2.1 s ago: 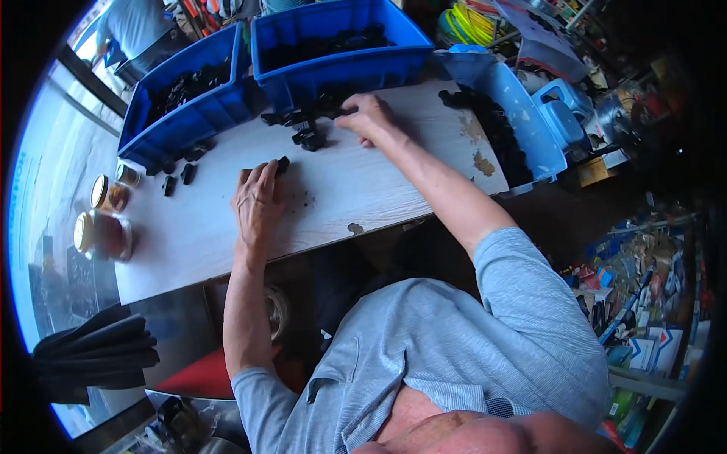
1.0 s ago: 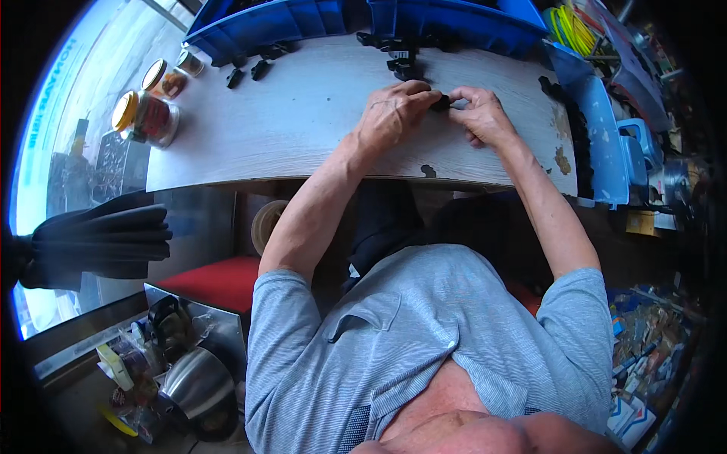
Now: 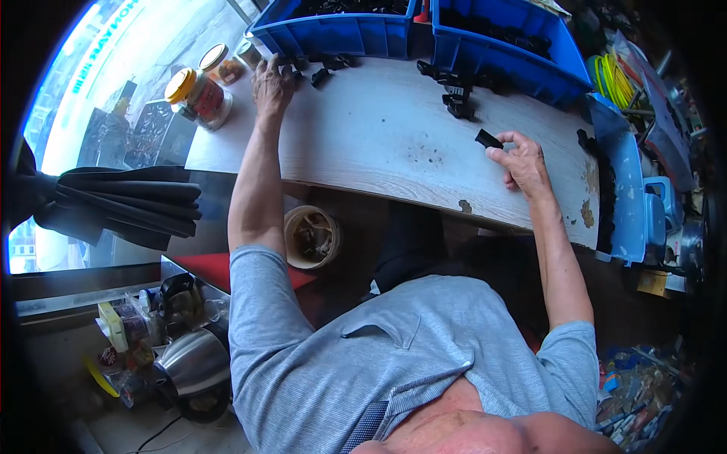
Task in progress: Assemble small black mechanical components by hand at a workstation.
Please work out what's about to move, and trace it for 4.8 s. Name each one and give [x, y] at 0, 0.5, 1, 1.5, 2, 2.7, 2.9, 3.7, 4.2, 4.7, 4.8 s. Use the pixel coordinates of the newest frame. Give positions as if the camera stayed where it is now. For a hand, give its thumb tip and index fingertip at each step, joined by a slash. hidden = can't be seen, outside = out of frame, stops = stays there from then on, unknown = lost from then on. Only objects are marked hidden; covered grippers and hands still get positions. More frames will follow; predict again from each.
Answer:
black plastic housing: [488, 140] [491, 139] [496, 138] [505, 130] [576, 146] hidden hidden hidden hidden hidden hidden
black plastic insert: [320, 77] [333, 82] [357, 90] [393, 99] [399, 111] [414, 120] [417, 120] [443, 119] [445, 123] hidden hidden
black plastic housing: hidden hidden hidden [459, 113] [459, 113] [457, 112] [456, 118] [449, 129] [452, 122] [456, 127] [455, 127]
black plastic insert: [291, 77] [300, 83] [311, 91] [325, 101] stops
left hand: [287, 64]/[276, 52] [323, 77]/[323, 66] [346, 94]/[352, 79] [381, 101]/[385, 87] [392, 119]/[390, 106] [411, 131]/[405, 123] [414, 131]/[409, 123] [441, 123]/[438, 113] [438, 122]/[443, 111] [434, 142]/[453, 122] [429, 147]/[452, 123]
right hand: [490, 149]/[496, 141] [492, 149]/[498, 143] [496, 149]/[503, 143] [507, 139]/[512, 136] [571, 134]/[576, 138] [461, 120]/[468, 116] [459, 128]/[466, 127] [459, 131]/[462, 130] [456, 133]/[459, 120] stops

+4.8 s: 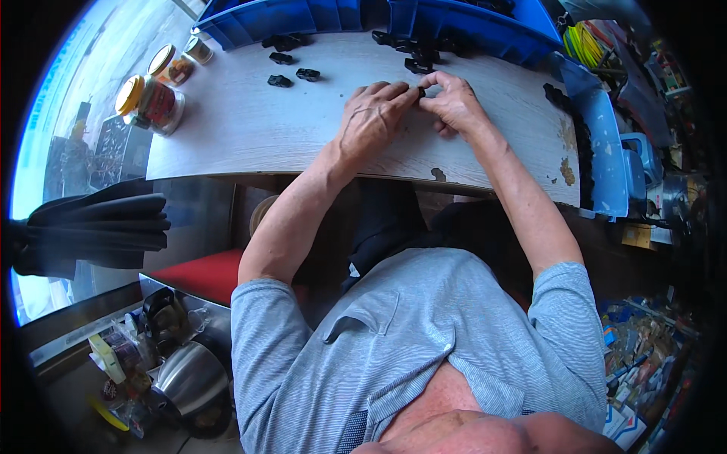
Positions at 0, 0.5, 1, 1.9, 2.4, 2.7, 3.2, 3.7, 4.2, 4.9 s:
black plastic housing: [420, 93] [415, 95] [529, 88] hidden hidden hidden hidden hidden hidden hidden
black plastic insert: [308, 75] [308, 75] [350, 82] [365, 77] [401, 81] [406, 85] [403, 91] hidden hidden hidden
black plastic housing: hidden [417, 68] [417, 68] [411, 66] [411, 83] [413, 86] [409, 91] [412, 94] [413, 97] [518, 87]
left hand: [395, 117]/[416, 90] [357, 92]/[371, 66] [340, 94]/[347, 79] [368, 86]/[363, 71] [400, 85]/[400, 73] [400, 90]/[405, 76] [392, 94]/[400, 81] [394, 100]/[409, 87] [390, 114]/[410, 92] [382, 53]/[382, 31]
right hand: [419, 102]/[419, 88] [421, 104]/[425, 93] [528, 87]/[533, 89] [413, 78]/[426, 77] [414, 95]/[419, 83] [409, 97]/[407, 78] [412, 102]/[410, 88] [413, 104]/[408, 89] [409, 107]/[405, 91] [514, 91]/[521, 93]

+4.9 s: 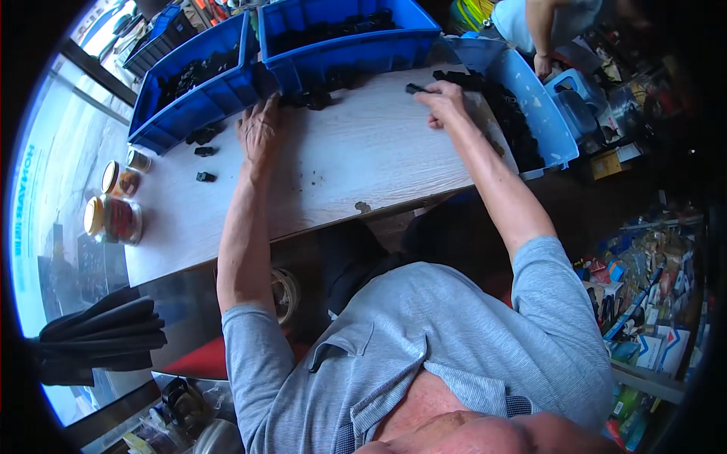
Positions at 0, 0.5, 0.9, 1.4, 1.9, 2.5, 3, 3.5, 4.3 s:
black plastic insert: [206, 177] [206, 177] [206, 177] [217, 168] [228, 159] [226, 158] [225, 154] [295, 135] [303, 139]
black plastic housing: [416, 89] [472, 69] hidden hidden hidden hidden hidden hidden hidden
black plastic housing: hidden [289, 121] [299, 131] [325, 126] [321, 124] [324, 125] [332, 123] [319, 129] [319, 139]
left hand: [285, 113]/[278, 93] [288, 128]/[282, 121] [301, 137]/[293, 130] [226, 176]/[226, 152] [228, 167]/[225, 155] [227, 158]/[217, 153] [229, 157]/[221, 149] [296, 143]/[290, 131] [297, 149]/[298, 130]
right hand: [415, 94]/[424, 92] [478, 79]/[481, 83] [388, 104]/[394, 106] [340, 131]/[352, 131] [328, 132]/[334, 120] [330, 128]/[342, 124] [335, 125]/[344, 123] [320, 137]/[331, 135] [328, 134]/[332, 127]

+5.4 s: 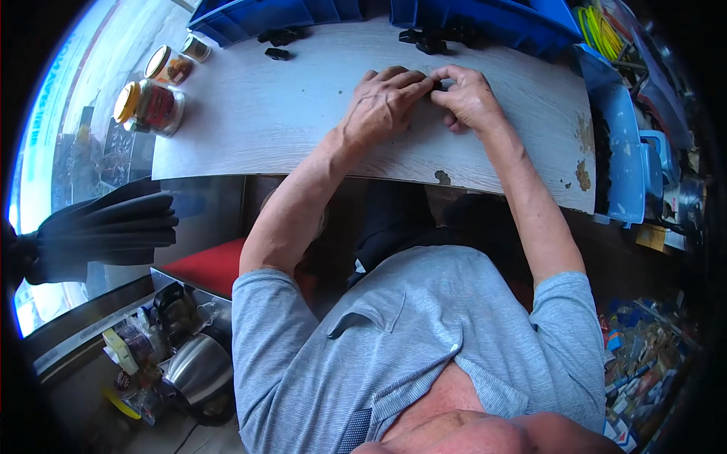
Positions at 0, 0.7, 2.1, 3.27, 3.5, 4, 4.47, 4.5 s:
black plastic insert: [278, 53] [289, 53] [366, 74] [418, 91] [416, 91] [413, 89] hidden hidden
black plastic housing: [437, 86] [457, 72] hidden hidden hidden hidden hidden hidden
black plastic housing: hidden hidden [469, 59] [427, 90] [425, 88] [420, 87] [428, 90] [428, 89]
left hand: [410, 99]/[433, 79] [299, 68]/[300, 55] [359, 84]/[362, 64] [403, 99]/[417, 83] [406, 92]/[417, 82] [400, 89]/[412, 78] [406, 110]/[418, 87] [406, 108]/[417, 85]
right hand: [434, 95]/[429, 78] [459, 80]/[466, 74] [472, 61]/[475, 58] [426, 99]/[425, 85] stops

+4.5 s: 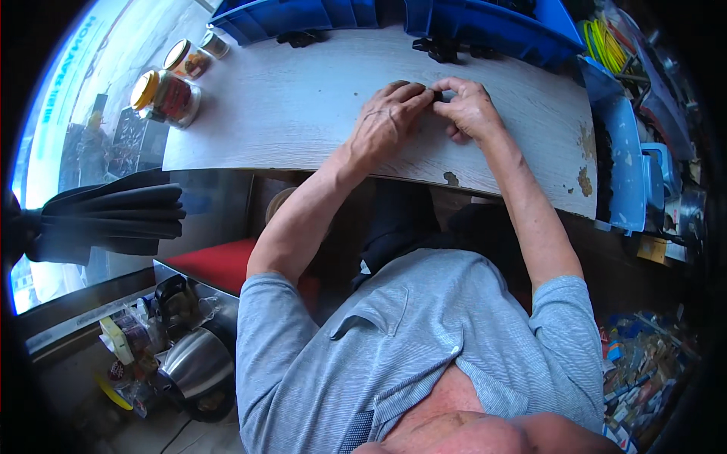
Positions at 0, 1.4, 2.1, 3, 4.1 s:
black plastic insert: hidden [382, 85] [405, 87] [459, 95] hidden
black plastic housing: [484, 51] [484, 51] [486, 55] [467, 96] [483, 79]
left hand: [417, 112]/[427, 91] [372, 96]/[378, 84] [394, 95]/[400, 79] [446, 96]/[461, 87] [329, 42]/[330, 34]
right hand: [436, 106]/[434, 92] [559, 88]/[565, 89] [482, 62]/[491, 50] [468, 106]/[462, 92] [486, 90]/[494, 88]

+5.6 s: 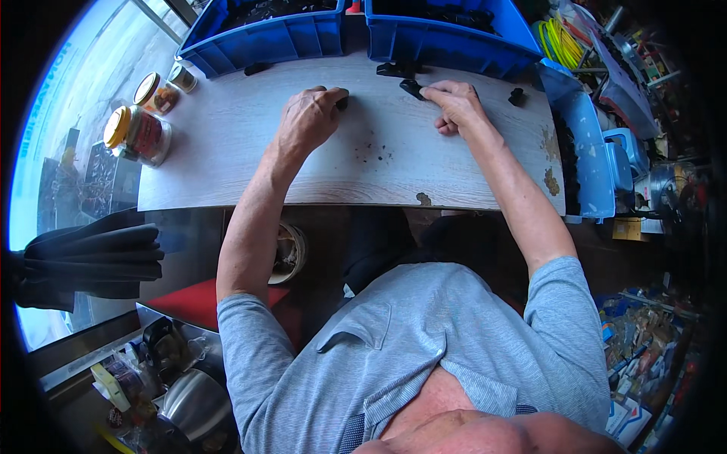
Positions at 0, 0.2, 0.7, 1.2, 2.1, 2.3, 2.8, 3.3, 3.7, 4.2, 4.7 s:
black plastic insert: [341, 102] [345, 101] [357, 99] [399, 104] [399, 95] [399, 100] hidden hidden hidden hidden hidden
black plastic housing: [412, 87] [414, 86] [414, 86] [407, 101] [408, 99] [407, 103] [415, 114] [406, 113] [406, 112] [464, 101] [505, 88]
black plastic insert: [257, 68] [257, 68] [257, 68] [257, 68] [257, 68] [257, 68] [257, 68] [257, 68] [255, 68] [277, 70] [306, 80]
left hand: [330, 103]/[345, 88] [331, 102]/[341, 87] [345, 108]/[350, 95] [383, 112]/[391, 96] [392, 99]/[394, 88] [391, 104]/[394, 92] [390, 130]/[411, 110] [314, 78]/[313, 56] [264, 70]/[260, 63] [276, 75]/[269, 72] [299, 87]/[298, 73]
right hand: [421, 90]/[426, 90] [419, 91]/[431, 87] [414, 95]/[422, 93] [406, 109]/[412, 105] [404, 112]/[407, 106] [400, 114]/[406, 106] [407, 123]/[404, 109] [404, 122]/[410, 113] [405, 119]/[414, 111] [465, 107]/[470, 107] [502, 91]/[507, 93]

